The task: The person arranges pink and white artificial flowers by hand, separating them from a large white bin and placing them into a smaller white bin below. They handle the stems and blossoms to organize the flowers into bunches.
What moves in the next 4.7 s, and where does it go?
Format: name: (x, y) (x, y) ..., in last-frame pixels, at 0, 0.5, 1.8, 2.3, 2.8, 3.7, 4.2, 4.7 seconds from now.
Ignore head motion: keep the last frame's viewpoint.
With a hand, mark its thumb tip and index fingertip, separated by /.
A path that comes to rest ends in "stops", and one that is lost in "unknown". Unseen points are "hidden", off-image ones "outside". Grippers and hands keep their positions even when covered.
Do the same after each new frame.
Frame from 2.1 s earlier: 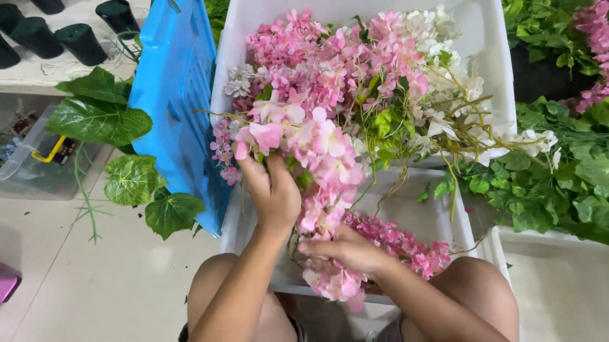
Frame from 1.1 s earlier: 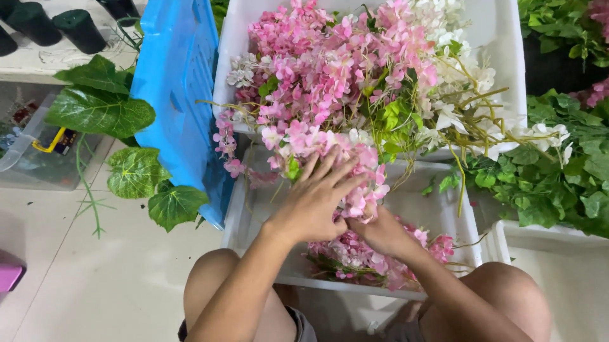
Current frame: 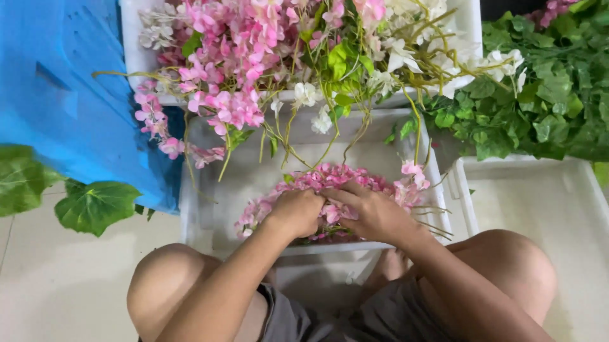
pink artificial flower sprig: (328, 195) (349, 200) (322, 190) stops
white and pink flower bunch with green leaves: (352, 33) (352, 33) (352, 33) (352, 33) outside outside outside outside
left hand: (312, 220)/(314, 210) (327, 219)/(335, 200) (345, 145)/(314, 108) (309, 138)/(303, 85) (318, 70)/(303, 9) (314, 14)/outside (274, 11)/outside (269, 22)/outside
right hand: (345, 221)/(327, 194) (353, 222)/(342, 195) (351, 136)/(380, 120) (313, 113)/(342, 102) (324, 33)/(344, 16) (300, 17)/outside (286, 28)/outside (301, 38)/(291, 24)

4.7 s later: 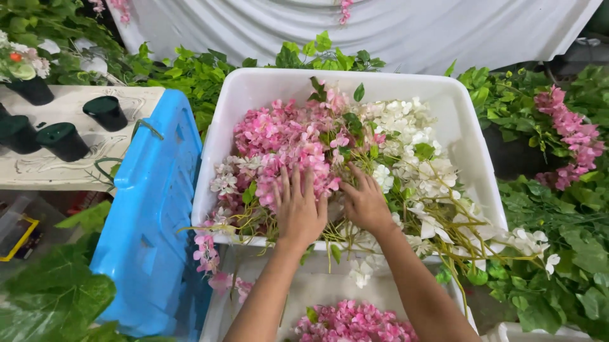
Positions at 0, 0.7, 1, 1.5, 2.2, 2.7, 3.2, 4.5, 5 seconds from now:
white and pink flower bunch with green leaves: (350, 143) (360, 156) (364, 173) (352, 170) (385, 177) (375, 187) (370, 191) (369, 206) (385, 200)
left hand: (324, 194)/(310, 167) (340, 227)/(314, 191) (353, 246)/(343, 222) (332, 229)/(331, 230) (406, 303)/(396, 296) (368, 251)/(352, 238) (336, 243)/(337, 241) (378, 263)/(364, 244) (372, 277)/(380, 268)
right hand: (347, 197)/(340, 184) (368, 212)/(373, 182) (359, 244)/(380, 210) (332, 275)/(332, 239) (412, 227)/(410, 219) (372, 250)/(377, 221) (390, 244)/(391, 228) (395, 262)/(389, 257) (387, 262)/(405, 237)

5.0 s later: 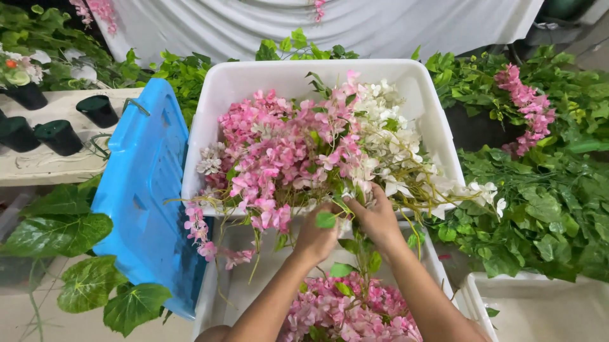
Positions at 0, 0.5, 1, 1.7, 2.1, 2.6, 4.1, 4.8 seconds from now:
white and pink flower bunch with green leaves: (341, 157) (350, 160) (337, 166) (333, 163) (335, 165) (330, 176) (371, 182) (357, 189)
left hand: (333, 220)/(342, 215) (313, 203)/(306, 179) (293, 184)/(283, 163) (301, 185)/(293, 171) (295, 190)/(292, 163) (295, 168)/(307, 163) (295, 186)/(295, 169) (327, 196)/(320, 173)
right hand: (342, 203)/(359, 186) (367, 187)/(371, 186) (341, 207)/(347, 208) (341, 208)/(347, 204) (338, 210)/(351, 201) (332, 223)/(336, 208) (376, 186)/(381, 181) (348, 203)/(354, 192)

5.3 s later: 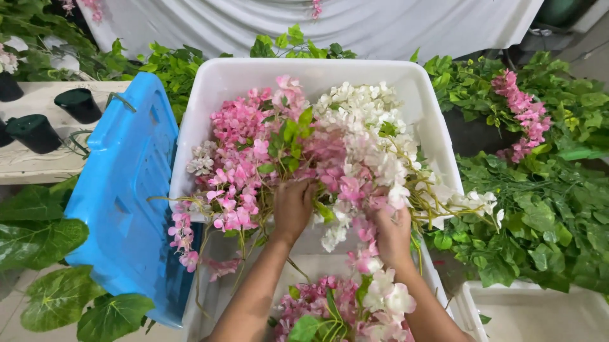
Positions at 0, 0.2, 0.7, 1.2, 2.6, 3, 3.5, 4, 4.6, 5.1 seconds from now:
white and pink flower bunch with green leaves: (371, 195) (386, 199) (370, 204) (355, 210) (345, 219) (336, 232) (348, 249) (344, 265) (346, 292) (339, 298)
left hand: (315, 186)/(313, 197) (304, 178)/(303, 192) (323, 183)/(312, 185) (316, 180)/(324, 184) (290, 177)/(295, 167) (334, 207)/(319, 206) (319, 187)/(304, 189) (360, 255)/(341, 232) (333, 207)/(338, 219) (328, 210)/(341, 223)
right hand: (371, 213)/(375, 200) (380, 221)/(392, 208) (363, 202)/(358, 210) (345, 227)/(352, 208) (325, 254)/(321, 231) (315, 274)/(315, 253) (345, 237)/(350, 235) (351, 282)/(359, 275) (379, 238)/(375, 217) (343, 259)/(345, 233)

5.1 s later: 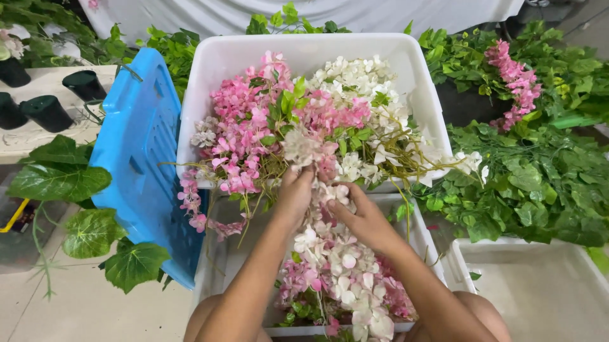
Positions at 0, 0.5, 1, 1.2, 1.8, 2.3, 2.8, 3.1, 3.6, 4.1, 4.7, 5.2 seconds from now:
white and pink flower bunch with green leaves: (328, 237) (298, 241) (303, 242) (309, 241) (322, 242) (332, 248) (335, 244) (336, 255) (353, 239) (336, 248) (355, 234) (342, 233)
left hand: (317, 161)/(328, 173) (272, 158)/(265, 138) (279, 160)/(278, 143) (289, 157)/(287, 146) (313, 166)/(307, 152) (334, 167)/(323, 180) (330, 186)/(339, 158) (339, 191)/(358, 167) (340, 205)/(342, 185) (328, 196)/(338, 176) (355, 208)/(334, 186) (326, 204)/(330, 179)
right hand: (331, 203)/(333, 184) (341, 262)/(322, 255) (321, 296)/(308, 270) (315, 273)/(317, 270) (338, 194)/(354, 163) (331, 192)/(339, 170) (359, 183)/(361, 164) (348, 207)/(346, 190) (367, 188)/(356, 165) (349, 211)/(343, 165) (371, 186)/(365, 173) (372, 200)/(368, 159)

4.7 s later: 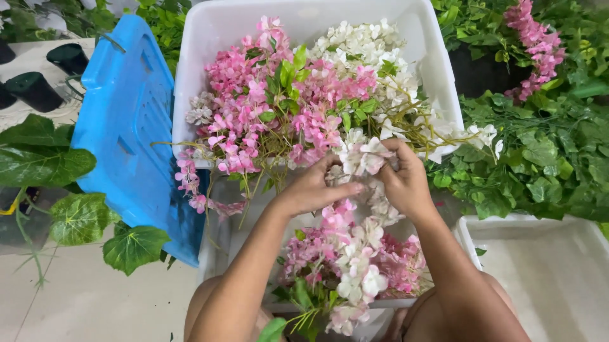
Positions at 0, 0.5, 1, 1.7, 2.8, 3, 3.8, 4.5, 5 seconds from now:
white and pink flower bunch with green leaves: (360, 214) (346, 213) (346, 228) (370, 185) (349, 175) (340, 180) (347, 193) (347, 202) (352, 193)
left hand: (361, 188)/(338, 164) (329, 183)/(334, 156) (336, 187)/(345, 166) (355, 183)/(347, 163) (318, 164)/(317, 133) (315, 159)/(308, 123) (320, 164)/(334, 146) (331, 169)/(343, 156) (345, 183)/(346, 144)
right hand: (378, 164)/(371, 149) (378, 179)/(376, 135) (371, 197)/(354, 178) (382, 164)/(383, 153) (390, 179)/(377, 173) (385, 199)/(363, 195) (360, 170)/(372, 148) (358, 193)/(356, 186) (361, 187)/(374, 176)

